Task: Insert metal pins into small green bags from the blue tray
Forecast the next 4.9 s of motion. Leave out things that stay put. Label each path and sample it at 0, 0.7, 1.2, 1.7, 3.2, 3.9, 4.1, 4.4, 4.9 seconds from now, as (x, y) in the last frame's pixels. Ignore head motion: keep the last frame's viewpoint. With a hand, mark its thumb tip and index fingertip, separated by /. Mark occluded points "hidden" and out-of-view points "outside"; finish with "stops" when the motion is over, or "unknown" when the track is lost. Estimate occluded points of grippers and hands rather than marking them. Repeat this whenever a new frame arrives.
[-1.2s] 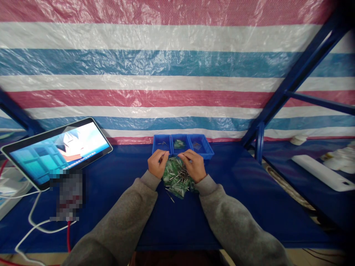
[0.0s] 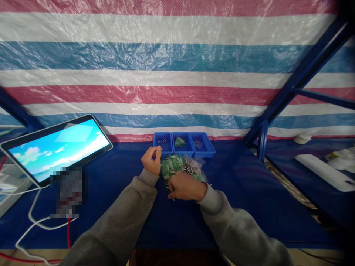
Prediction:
thin metal pin: (172, 197) (181, 158) (177, 152) (174, 153) (172, 151) (174, 152) hidden hidden hidden
thin metal pin: (167, 186) (167, 186) (167, 186) (167, 186) (175, 210) (182, 146) (175, 153) stops
left hand: (160, 149)/(162, 151) (168, 152)/(170, 150) (174, 157)/(176, 154) (172, 155)/(173, 154) (169, 153)/(170, 156) (172, 154)/(171, 154) (172, 154)/(173, 155) (174, 156)/(174, 156) (172, 153)/(171, 155)
right hand: (171, 198)/(175, 194) (182, 157)/(183, 158) (181, 150)/(182, 157) (178, 150)/(178, 153) (179, 212)/(176, 211) (186, 146)/(183, 147) (180, 151)/(178, 152) (180, 152)/(180, 156) (182, 151)/(183, 161)

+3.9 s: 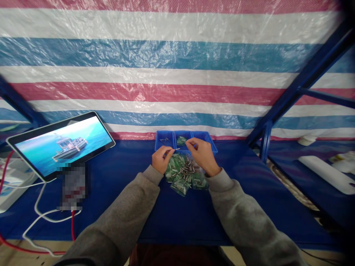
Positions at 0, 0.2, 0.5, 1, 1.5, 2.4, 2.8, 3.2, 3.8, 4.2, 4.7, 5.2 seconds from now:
thin metal pin: (186, 143) (178, 150) (178, 151) (179, 149) (182, 151) (177, 154) (179, 152) stops
right hand: (188, 144)/(185, 145) (182, 148)/(180, 150) (182, 150)/(182, 154) (184, 148)/(185, 159) (185, 149)/(185, 158) (179, 156)/(179, 157) (184, 151)/(183, 155) (182, 153)/(181, 155) (184, 150)/(182, 155) (185, 150)/(183, 155) (182, 154)/(179, 153) (184, 151)/(184, 156)

